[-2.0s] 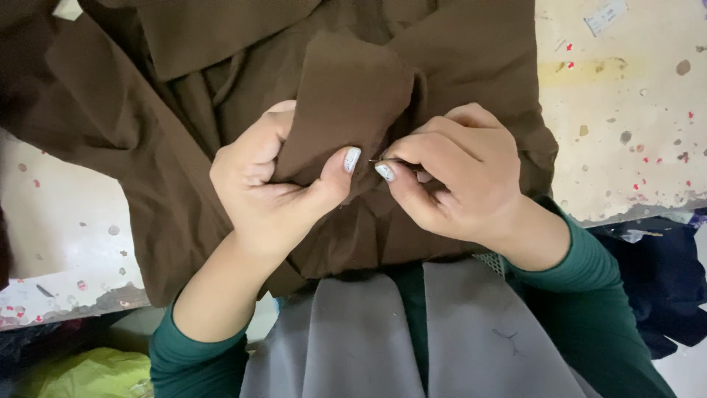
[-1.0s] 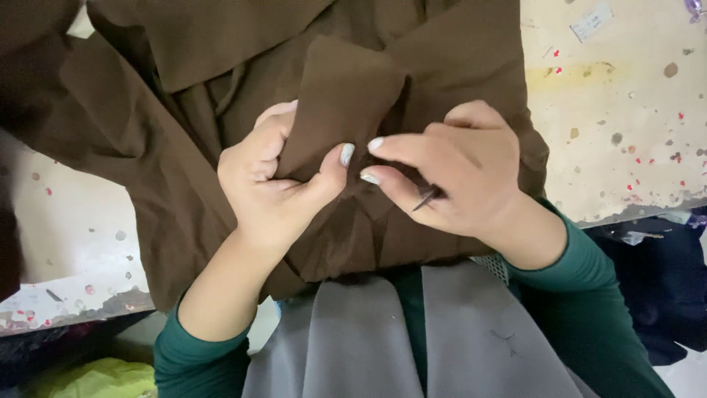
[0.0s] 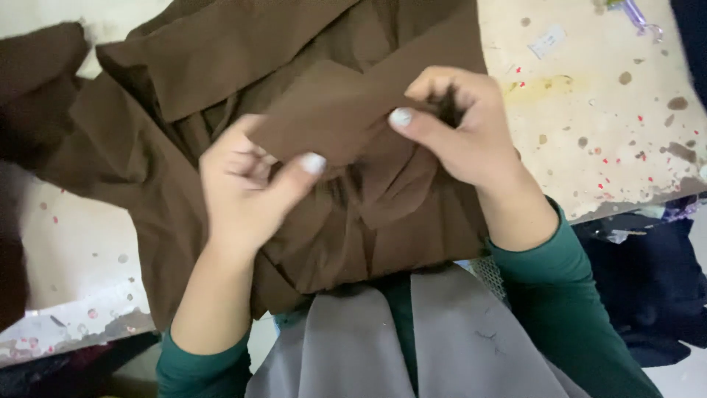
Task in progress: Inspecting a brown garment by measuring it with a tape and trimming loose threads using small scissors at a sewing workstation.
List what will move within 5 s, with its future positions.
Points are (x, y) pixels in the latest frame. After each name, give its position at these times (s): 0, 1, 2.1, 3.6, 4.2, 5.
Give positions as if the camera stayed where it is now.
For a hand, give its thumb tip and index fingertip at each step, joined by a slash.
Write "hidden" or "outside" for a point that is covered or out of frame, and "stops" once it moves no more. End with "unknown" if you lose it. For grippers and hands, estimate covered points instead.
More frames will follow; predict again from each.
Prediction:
brown garment: (323, 130) (321, 134) (302, 138) (303, 148) (307, 145) (307, 140)
small thread scissors: (450, 108) (441, 125) (434, 145) (394, 186) (398, 183) (403, 149)
left hand: (315, 158)/(294, 126) (287, 157)/(289, 174) (295, 150)/(293, 187) (335, 174)/(303, 186) (322, 168)/(273, 191) (316, 159)/(293, 182)
right hand: (394, 111)/(414, 122) (395, 106)/(409, 113) (386, 138)/(390, 127) (336, 189)/(357, 189) (344, 192)/(361, 188) (392, 148)/(393, 147)

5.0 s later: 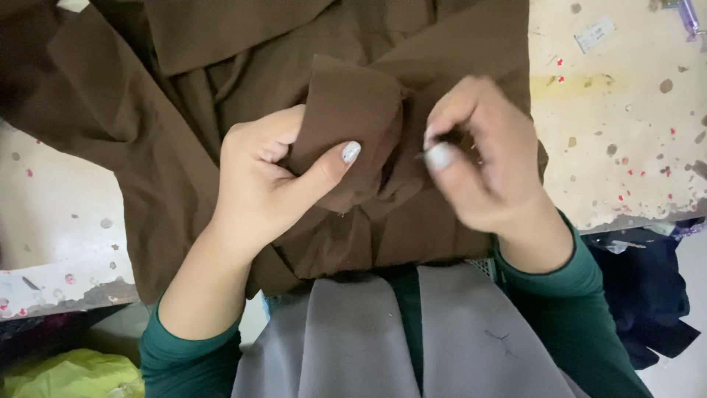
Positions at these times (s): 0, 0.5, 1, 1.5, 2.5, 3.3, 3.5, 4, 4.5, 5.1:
brown garment: (340, 119) (339, 119) (340, 118) (340, 116) (352, 123) (345, 104) stops
small thread scissors: (451, 144) (412, 172) (413, 163) (411, 160) (465, 144) (497, 116) (451, 162) (440, 160) stops
left hand: (349, 144)/(318, 167) (349, 146)/(304, 171) (351, 143)/(299, 173) (352, 143)/(306, 172) (374, 134)/(361, 129) (362, 123)/(344, 112) (362, 127)/(337, 128) (366, 132)/(339, 129) (363, 133)/(338, 126) (364, 131)/(329, 140)
right hand: (438, 140)/(437, 140) (390, 155)/(402, 163) (398, 142)/(409, 153) (394, 141)/(405, 149) (375, 164)/(412, 117) (488, 124)/(464, 133) (426, 149)/(419, 147) (420, 144)/(417, 150) (417, 144)/(416, 146) (411, 143)/(409, 148)

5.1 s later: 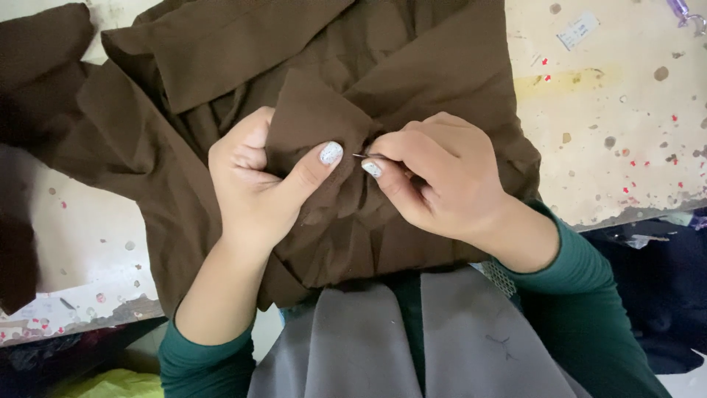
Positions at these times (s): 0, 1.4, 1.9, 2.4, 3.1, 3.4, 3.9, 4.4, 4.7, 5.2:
small thread scissors: (400, 167) (407, 167) (408, 168) (406, 167) (511, 126) (401, 171) (401, 166) (401, 167) (403, 172) (428, 180)
right hand: (376, 152)/(376, 158) (378, 155)/(380, 157) (380, 154)/(381, 159) (379, 153)/(380, 158) (556, 65)/(549, 82) (381, 159)/(380, 162) (380, 150)/(383, 162) (381, 151)/(381, 161) (379, 156)/(379, 164) (369, 171)/(386, 150)

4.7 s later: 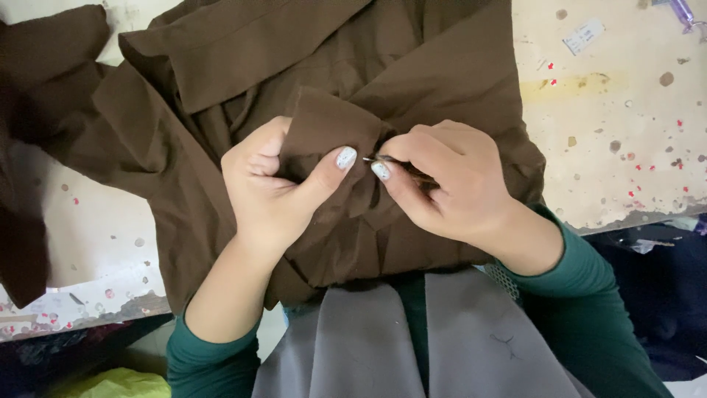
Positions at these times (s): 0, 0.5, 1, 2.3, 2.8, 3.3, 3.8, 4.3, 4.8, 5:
brown garment: (330, 129) (330, 130) (331, 134) (329, 131) (332, 138) (346, 128) (349, 126) (340, 127) (342, 141) (345, 141)
small thread scissors: (411, 170) (435, 178) (396, 190) (464, 159) (493, 104) (496, 110) (493, 127) (431, 198) (471, 142) (475, 141)
left hand: (344, 150)/(323, 155) (350, 152)/(325, 158) (352, 146)/(332, 147) (320, 148)/(321, 124) (326, 160)/(328, 142) (328, 164)/(339, 130) (324, 160)/(329, 135) (331, 152)/(308, 158) (328, 179)/(327, 173) (327, 182)/(323, 175)
right hand: (387, 155)/(387, 162) (378, 169)/(395, 149) (404, 160)/(386, 161) (407, 174)/(397, 135) (423, 90)/(433, 89) (436, 96)/(439, 100) (436, 114)/(449, 117) (390, 168)/(361, 176) (400, 154)/(403, 141) (405, 152)/(407, 143)

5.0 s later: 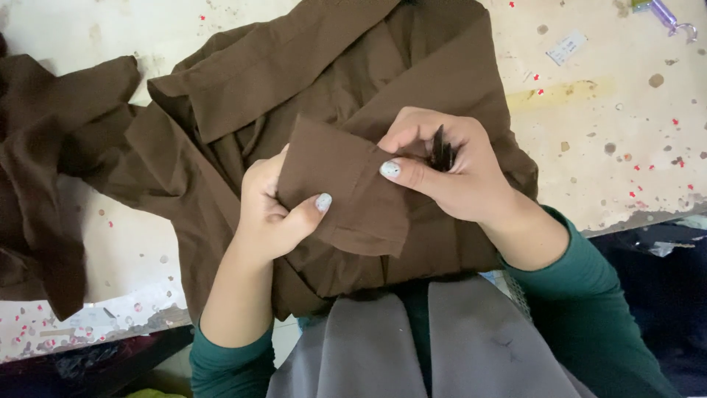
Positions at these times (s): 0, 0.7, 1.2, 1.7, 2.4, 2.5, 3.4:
brown garment: (331, 157) (328, 158) (324, 149) (321, 147) stops
small thread scissors: (442, 150) (441, 154) (407, 161) (405, 144) (391, 172) (391, 174) (393, 178)
left hand: (320, 194)/(317, 188) (329, 195)/(317, 189) (331, 177)/(283, 204) (329, 170)/(307, 185) (326, 169)/(294, 197) (327, 170)/(303, 190) (328, 171)/(289, 200)
right hand: (382, 164)/(384, 155) (382, 156)/(388, 142) (381, 164)/(392, 166) (374, 180)/(391, 143) (370, 164)/(365, 158) (372, 166)/(370, 165) (374, 161)/(372, 168)

